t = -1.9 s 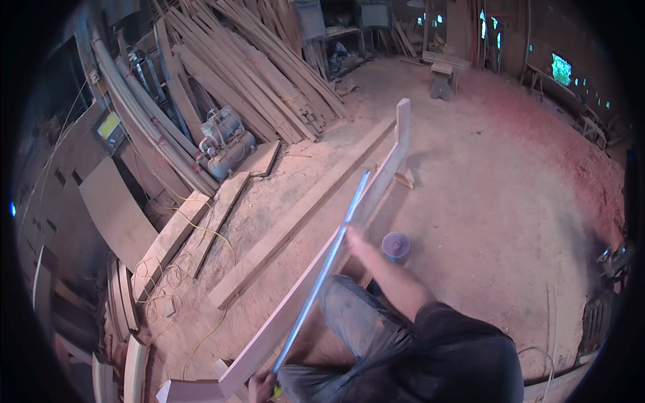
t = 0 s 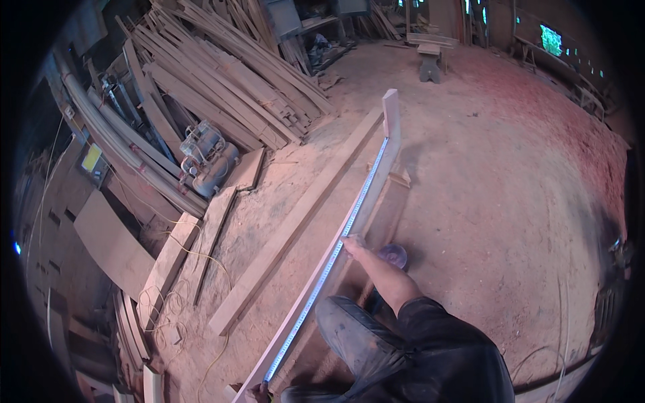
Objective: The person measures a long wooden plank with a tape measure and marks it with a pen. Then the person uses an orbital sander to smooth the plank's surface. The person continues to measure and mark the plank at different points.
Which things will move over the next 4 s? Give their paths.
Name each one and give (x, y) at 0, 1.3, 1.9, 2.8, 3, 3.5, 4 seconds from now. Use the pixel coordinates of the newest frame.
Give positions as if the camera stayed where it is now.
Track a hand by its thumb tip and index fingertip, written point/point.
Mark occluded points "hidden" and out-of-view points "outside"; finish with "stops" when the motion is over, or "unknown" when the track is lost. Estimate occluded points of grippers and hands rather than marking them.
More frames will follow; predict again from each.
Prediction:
yellow and black tape measure: (324, 272) (280, 340) (303, 298) (305, 300) (304, 302) (283, 338) (280, 340)
left hand: (264, 382)/(269, 388) outside outside outside outside outside outside
right hand: (338, 237)/(340, 242) (337, 229)/(341, 237) (327, 248)/(330, 250) (327, 257)/(330, 258) (331, 254)/(334, 255) (339, 235)/(344, 240) (338, 230)/(343, 234)

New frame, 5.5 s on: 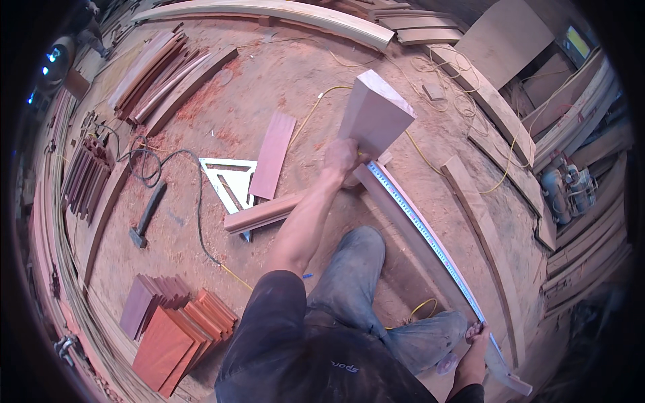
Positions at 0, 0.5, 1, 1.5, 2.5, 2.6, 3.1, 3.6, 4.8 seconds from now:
yellow and black tape measure: (428, 237) (429, 234) (428, 232) (430, 241) (426, 251) (427, 267) (340, 268) (329, 266) (448, 244)
left hand: (368, 159)/(355, 153) (371, 156)/(357, 152) (370, 157)/(357, 151) (368, 158)/(354, 154) (367, 183)/(355, 176) (370, 216)/(360, 207) (363, 259)/(353, 267) (333, 267)/(323, 263) outside
right hand: (485, 321)/(482, 324) (485, 319)/(482, 322) (485, 320)/(482, 322) (484, 320)/(480, 323) (486, 320)/(481, 323) (486, 319)/(481, 319) (433, 313)/(433, 308) (412, 350)/(420, 340) (439, 401)/(440, 396)

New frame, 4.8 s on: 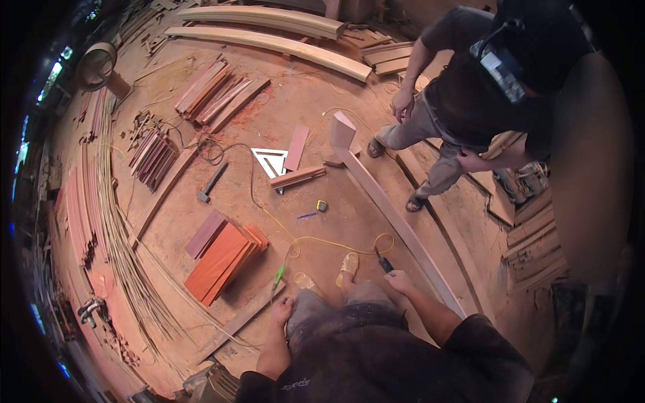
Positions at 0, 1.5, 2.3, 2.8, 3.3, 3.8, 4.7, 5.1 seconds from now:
smartphone in an orange case: hidden hidden hidden hidden (272, 325) (335, 325) (338, 312) (351, 322)
left hand: (290, 299)/(289, 299) outside (154, 379)/(154, 385) (156, 364)/(160, 358) (265, 345)/(268, 326) (322, 340)/(322, 321) (329, 324)/(332, 310) (341, 331)/(342, 315)
right hand: (384, 277)/(387, 278) (343, 307)/(346, 310) (292, 337)/(299, 333) (283, 343)/(290, 337) (274, 331)/(273, 315) (334, 318)/(330, 313) (341, 302)/(337, 299) (359, 315)/(351, 309)

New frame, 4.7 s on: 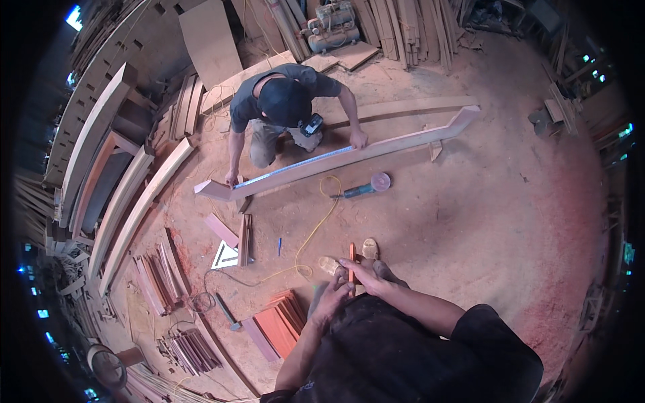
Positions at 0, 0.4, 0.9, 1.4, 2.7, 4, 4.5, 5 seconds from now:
smartphone in an orange case: (352, 268) (365, 261) (361, 265) (367, 264) (374, 266) (374, 244) stops
left hand: (352, 284)/(348, 272) (365, 276)/(358, 266) (363, 280)/(356, 272) (371, 279)/(359, 270) (343, 251)/(346, 239) (365, 256)/(367, 248) (381, 264)/(364, 237) (382, 259)/(360, 229)
right hand: (342, 261)/(344, 261) (354, 253)/(356, 254) (350, 258)/(352, 259) (358, 256)/(358, 257) (381, 243)/(355, 257) (389, 222)/(363, 232) stops

